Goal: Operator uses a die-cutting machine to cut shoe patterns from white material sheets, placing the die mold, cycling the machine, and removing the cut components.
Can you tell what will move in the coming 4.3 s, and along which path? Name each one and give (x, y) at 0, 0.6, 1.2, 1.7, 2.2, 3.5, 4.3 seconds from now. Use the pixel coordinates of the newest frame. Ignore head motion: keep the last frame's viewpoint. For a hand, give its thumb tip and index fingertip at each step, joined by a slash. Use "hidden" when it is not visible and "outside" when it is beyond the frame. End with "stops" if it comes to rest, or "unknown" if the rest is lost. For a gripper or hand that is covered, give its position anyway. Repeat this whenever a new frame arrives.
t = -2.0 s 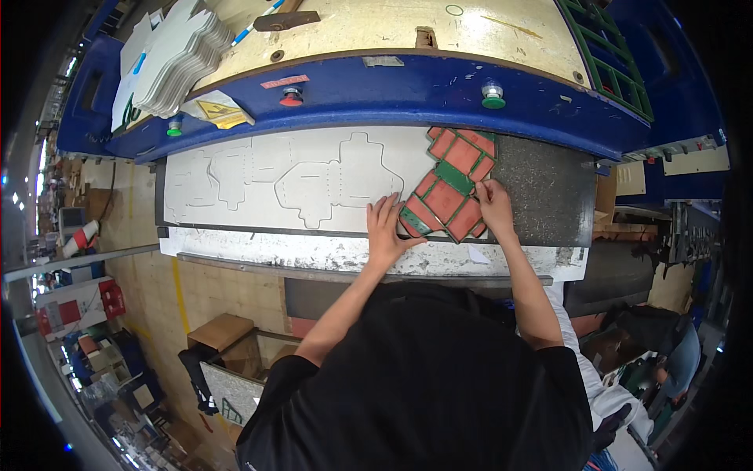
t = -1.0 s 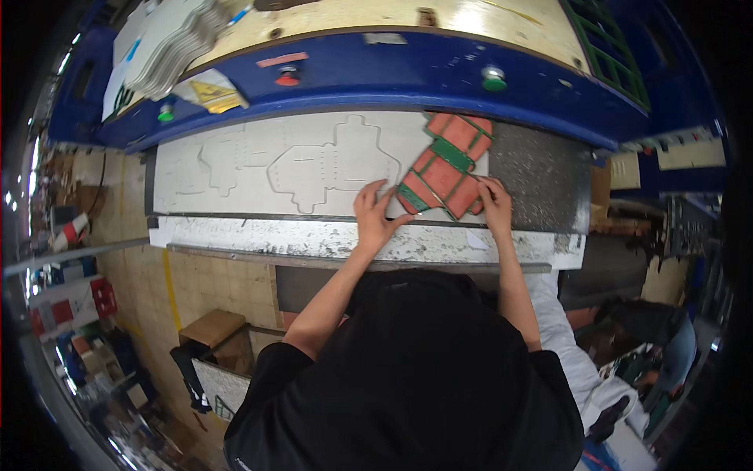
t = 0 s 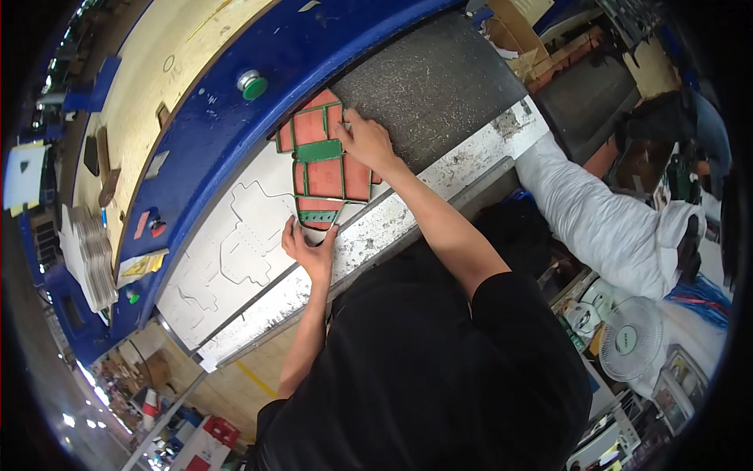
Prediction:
red and green cutting die: (322, 159) (313, 164) (326, 159) (345, 149) (325, 169) hidden hidden
sliding cutting table: (341, 218) (341, 218) (341, 218) (341, 218) (330, 236) (295, 209) (318, 198)
left hand: (335, 229)/(302, 220) (329, 233)/(295, 222) (337, 227)/(298, 218) (340, 231)/(304, 222) (333, 271)/(333, 278) (299, 236)/(300, 243) (300, 243)/(302, 249)
right hand: (338, 126)/(349, 125) (335, 130)/(343, 128) (335, 128)/(350, 117) (369, 112)/(371, 112) (353, 99)/(356, 104) (395, 187)/(388, 162) (399, 189)/(389, 170)

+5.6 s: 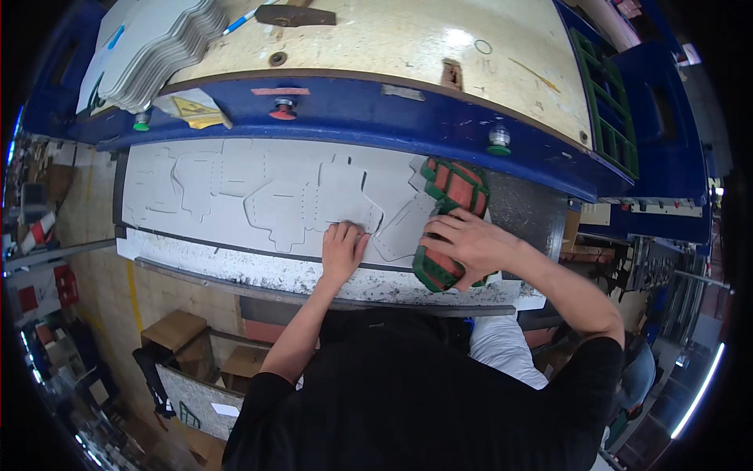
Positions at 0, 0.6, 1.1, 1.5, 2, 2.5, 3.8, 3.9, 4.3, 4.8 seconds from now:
red and green cutting die: (451, 221) (450, 230) (490, 232) (503, 213) (517, 209) (518, 218) stops
white cut pattern pieces: (406, 218) (406, 218) (406, 218) (418, 208) (441, 200) (436, 217) (323, 191) (317, 189) (313, 195) (295, 258)
left hand: (367, 236)/(361, 234) (376, 244)/(372, 242) (413, 254)/(412, 244) (431, 248)/(436, 235) (441, 232)/(436, 227) (443, 272)/(449, 263) (323, 207)/(322, 208) (324, 206)/(320, 206) (303, 230)/(288, 228) (276, 251)/(297, 245)
right hand: (460, 282)/(426, 240) (419, 241)/(469, 216) (477, 254)/(504, 203) (504, 244)/(529, 209) (530, 229)/(536, 218) (470, 230)/(451, 231) (382, 206)/(381, 210) (387, 202)/(380, 205) (391, 211)/(389, 217) (306, 310)/(299, 277)

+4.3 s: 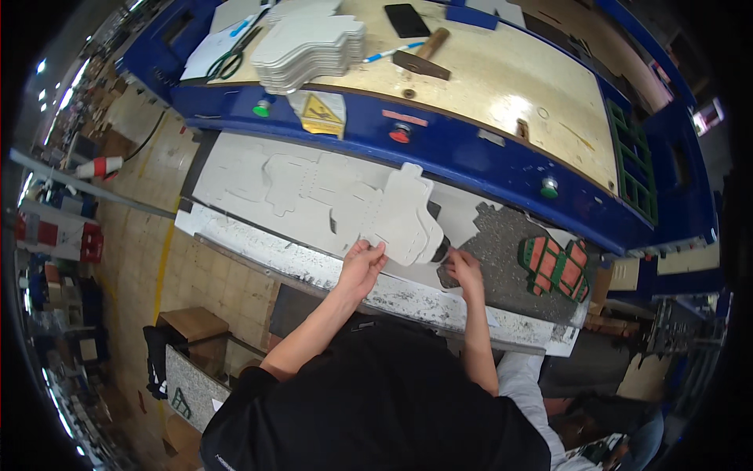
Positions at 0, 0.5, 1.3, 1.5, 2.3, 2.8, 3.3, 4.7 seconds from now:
white cut pattern pieces: (394, 219) (357, 260) (293, 188) (308, 177) (312, 177) (307, 185) (308, 178) (236, 172)
left hand: (380, 247)/(366, 243) (356, 258)/(371, 260) (297, 185)/(296, 178) (310, 177)/(309, 166) (315, 168)/(303, 158) (315, 182)/(315, 170) (256, 179)/(261, 166) (244, 182)/(238, 184)
right hand: (454, 248)/(449, 254) (375, 311)/(371, 284) (370, 199)/(363, 203) (365, 194)/(361, 199) (344, 190)/(344, 191) (370, 197)/(365, 195) (394, 216)/(382, 209) (280, 165)/(286, 173)

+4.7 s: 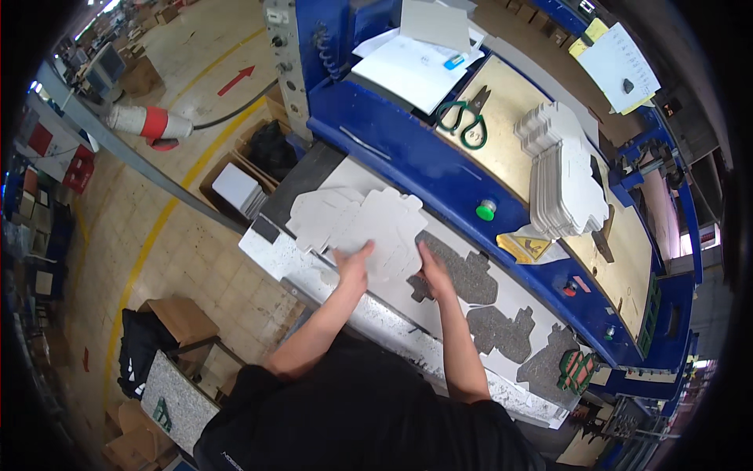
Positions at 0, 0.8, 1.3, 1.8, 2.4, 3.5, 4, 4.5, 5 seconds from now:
red and green cutting die: (576, 371) (576, 371) (576, 371) (576, 371) (576, 371) (562, 357) (578, 383) (440, 286) (379, 217)
large white material sheet: (441, 283) (441, 283) (441, 283) (441, 283) (441, 283) (463, 290) (467, 299) (459, 281) (439, 264)
white cut pattern pieces: (371, 233) (455, 284) (464, 283) (487, 297) (620, 274) stops
left hand: (371, 245)/(348, 234) (418, 268)/(425, 225) (441, 275)/(449, 241) (445, 274)/(448, 262) (459, 330)/(467, 314) (489, 276)/(470, 280) (473, 335)/(457, 332) (363, 288)/(350, 281) (334, 218)/(321, 200)
right hand: (422, 245)/(413, 246) (481, 330)/(485, 319) (473, 314)/(488, 305) (508, 318)/(516, 316) (604, 321)/(593, 331) (559, 384)/(576, 351) (549, 392)/(573, 364) (441, 310)/(443, 255) (397, 258)/(416, 212)

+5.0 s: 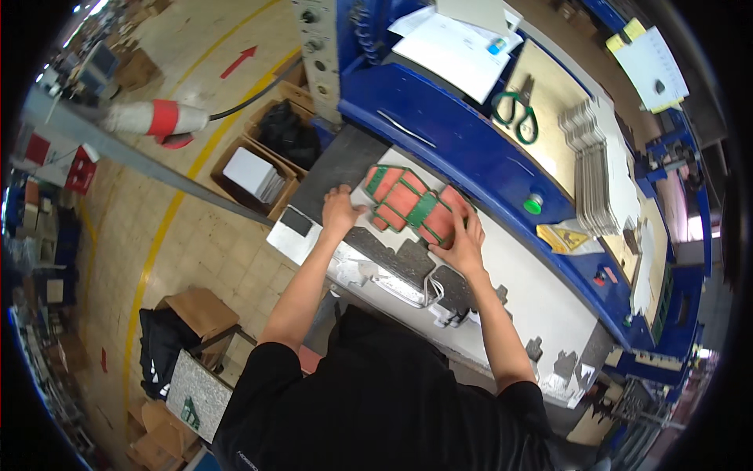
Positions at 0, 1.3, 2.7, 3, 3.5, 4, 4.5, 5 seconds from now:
red and green cutting die: (418, 207) (423, 215) (421, 217) (422, 218) (422, 216) (423, 214) (442, 185) hidden
sliding cutting table: (441, 271) (441, 271) (441, 271) (441, 271) (441, 271) (441, 271) (453, 255) (486, 253)
left hand: (367, 207)/(352, 187) (368, 213)/(369, 180) (366, 217)/(364, 186) (367, 218)/(366, 183) (367, 218)/(367, 185) (359, 217)/(358, 178) (408, 253)/(398, 257) (431, 221)/(419, 223)
right hand: (434, 250)/(456, 203) (445, 266)/(471, 243) (444, 267)/(470, 243) (448, 267)/(473, 241) (448, 267)/(473, 240) (448, 269)/(479, 236) (521, 214)/(520, 218) (509, 214)/(501, 224)

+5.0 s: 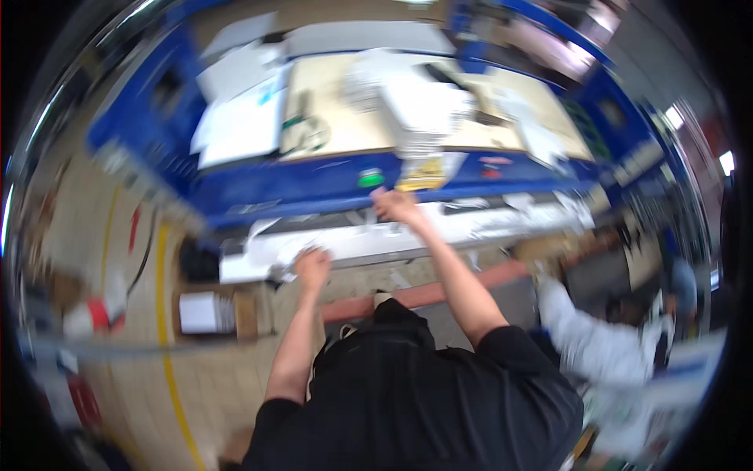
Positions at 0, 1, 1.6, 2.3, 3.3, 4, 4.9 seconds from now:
red and green cutting die: hidden hidden (311, 245) (319, 257) (412, 250) (410, 242) (407, 234)
large white material sheet: (424, 224) (424, 224) (424, 224) (424, 224) (424, 224) (410, 246) (406, 262)
sliding cutting table: (406, 235) (387, 234) (399, 294) stops
left hand: (325, 256)/(320, 264) (328, 258)/(324, 262) (274, 281)/(252, 247) (275, 305)/(270, 255) (351, 277)/(324, 259) (276, 266)/(254, 273) (382, 275)/(348, 238)
right hand: (369, 201)/(375, 212) (402, 262)/(407, 250) (308, 289)/(311, 264) (322, 287)/(295, 238) (458, 266)/(467, 244) (453, 260)/(441, 218) (448, 244)/(453, 217)

